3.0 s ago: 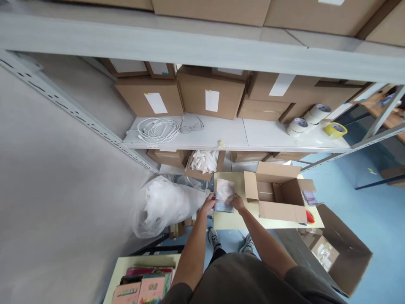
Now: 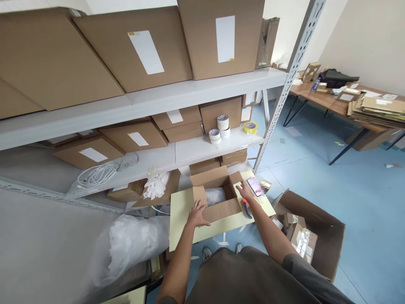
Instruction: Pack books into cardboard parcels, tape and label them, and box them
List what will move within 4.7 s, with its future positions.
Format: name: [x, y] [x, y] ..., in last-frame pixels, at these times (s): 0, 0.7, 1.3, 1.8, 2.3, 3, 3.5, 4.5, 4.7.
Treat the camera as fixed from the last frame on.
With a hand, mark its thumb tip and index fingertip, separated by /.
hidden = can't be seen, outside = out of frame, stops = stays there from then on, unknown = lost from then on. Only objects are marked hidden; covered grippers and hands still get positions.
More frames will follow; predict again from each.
small cardboard parcel box: [216, 195] [211, 194] [210, 193] [207, 196] [210, 200] [215, 201] [215, 201] [214, 205] [213, 205]
orange and blue tape dispenser: [247, 208] [247, 208] [247, 208] [247, 208] [247, 208] [247, 208] [251, 205] [214, 199] [213, 199]
left hand: [209, 227]/[208, 206] [194, 211]/[193, 208] [194, 204]/[186, 195] [196, 187]/[194, 178] [200, 206]/[197, 194] [207, 207]/[203, 197] [208, 207]/[203, 197] [206, 208]/[202, 196] [206, 209]/[202, 198]
right hand: [236, 186]/[238, 180] [231, 189]/[227, 186] [225, 195]/[226, 188] unknown

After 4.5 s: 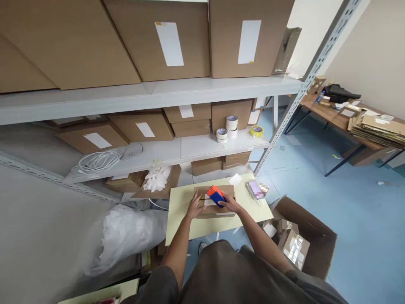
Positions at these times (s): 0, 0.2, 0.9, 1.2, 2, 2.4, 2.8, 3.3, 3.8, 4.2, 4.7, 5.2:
small cardboard parcel box: [214, 203] [213, 202] [211, 203] [211, 203] [211, 203] [213, 202] [215, 202] [230, 203] [216, 201] [192, 206] [205, 206] [221, 202]
orange and blue tape dispenser: [216, 196] [216, 196] [218, 197] [216, 195] [216, 196] [217, 197] [218, 198] [250, 199] [251, 198] [192, 197] [205, 198] [261, 200]
left hand: [206, 205]/[203, 193] [205, 206]/[202, 195] [215, 188]/[216, 191] [208, 187]/[210, 190] [191, 196]/[194, 200] unknown
right hand: [218, 202]/[218, 200] [218, 203]/[220, 202] [221, 204]/[222, 201] [219, 196]/[224, 199] [216, 196]/[223, 197] [217, 197]/[223, 197] [218, 199]/[223, 197] [247, 199]/[253, 197] [249, 197]/[256, 199] [194, 196]/[202, 196] [204, 197]/[212, 194] [258, 198]/[264, 200]

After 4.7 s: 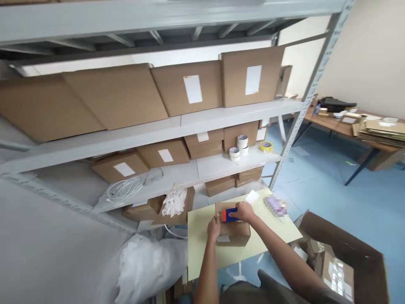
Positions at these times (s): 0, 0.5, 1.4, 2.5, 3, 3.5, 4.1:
small cardboard parcel box: [232, 225] [246, 219] [216, 221] [256, 223] [244, 221] [237, 220] [227, 219]
orange and blue tape dispenser: [231, 215] [286, 214] [219, 215] [296, 221] [277, 219] [221, 212] [262, 209]
left hand: [218, 213]/[220, 217] [231, 208]/[233, 213] [202, 213]/[200, 214] [238, 219]/[236, 221] [224, 220]/[223, 221] unknown
right hand: [229, 214]/[236, 211] [285, 212]/[291, 214] [218, 215]/[225, 216] [295, 219]/[301, 221] [275, 217]/[282, 219] [220, 213]/[227, 207] [260, 208]/[267, 207]

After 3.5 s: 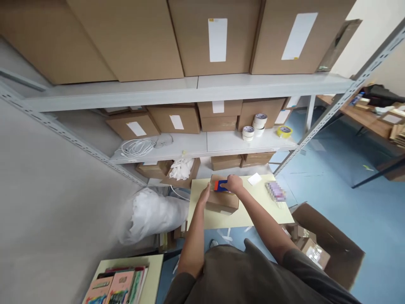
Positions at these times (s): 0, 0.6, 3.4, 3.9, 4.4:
small cardboard parcel box: [234, 197] [225, 194] [228, 186] stops
orange and blue tape dispenser: [221, 186] [261, 192] [258, 205] stops
right hand: [221, 187]/[228, 183] [260, 190]/[267, 191] [256, 182]/[257, 175] [255, 187]/[252, 181] [253, 187]/[251, 180]

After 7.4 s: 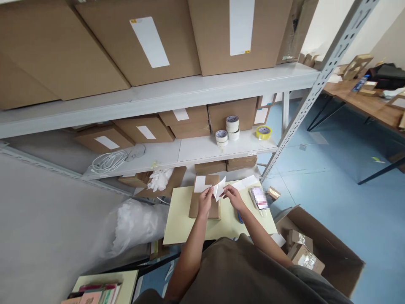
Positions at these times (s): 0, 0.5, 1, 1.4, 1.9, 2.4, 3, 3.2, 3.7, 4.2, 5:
small cardboard parcel box: [204, 198] [204, 198] [204, 198] [204, 198] [204, 198] [204, 198] [204, 198] [204, 198] [204, 198] [207, 198] [194, 196]
white adhesive label: [217, 190] [192, 191] [140, 201] [128, 207] [171, 194] [189, 202] [197, 205] [196, 206] [196, 206] [197, 207] [176, 201]
white label backing paper: [222, 187] [202, 189] [167, 186] hidden hidden hidden hidden hidden hidden hidden hidden
left hand: [214, 187]/[218, 189] [182, 188]/[188, 192] [132, 202]/[141, 203] [124, 209]/[133, 209] [179, 207]/[179, 204] [187, 207]/[184, 207] [193, 210]/[190, 207] [192, 210]/[190, 207] [192, 211]/[191, 208] [195, 206]/[197, 201] [175, 205]/[176, 198]
right hand: [223, 189]/[223, 193] [206, 189]/[212, 192] [165, 186]/[170, 185] [158, 182]/[162, 182] [174, 199]/[178, 201] [194, 208]/[196, 210] [201, 214]/[204, 213] [201, 214]/[203, 214] [203, 215]/[202, 214] [199, 215]/[201, 208] [201, 206]/[207, 204]

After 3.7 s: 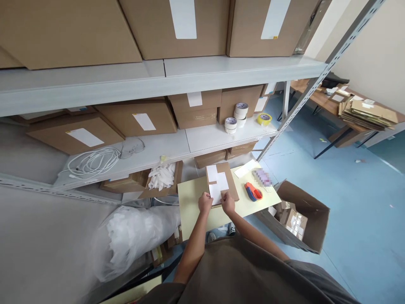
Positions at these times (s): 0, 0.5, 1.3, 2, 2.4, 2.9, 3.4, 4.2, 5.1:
small cardboard parcel box: [222, 184] [222, 184] [206, 186] [224, 176] [285, 180] [313, 196] [314, 180] [294, 193] [294, 193]
white adhesive label: [215, 193] [216, 194] [192, 193] hidden hidden hidden hidden hidden hidden
left hand: [212, 199]/[210, 197] [214, 194]/[215, 189] [194, 197]/[190, 191] [222, 192]/[216, 183] [287, 191]/[280, 182] [331, 192]/[322, 182] [331, 167]/[320, 158] [299, 157]/[294, 151] [232, 174]/[228, 169]
right hand: [223, 200]/[223, 199] [220, 201]/[219, 195] [221, 192]/[223, 190] [235, 192]/[235, 185] [303, 200]/[303, 193] [347, 200]/[347, 196] [348, 177]/[352, 176] [318, 162]/[320, 157] [252, 178]/[253, 172]

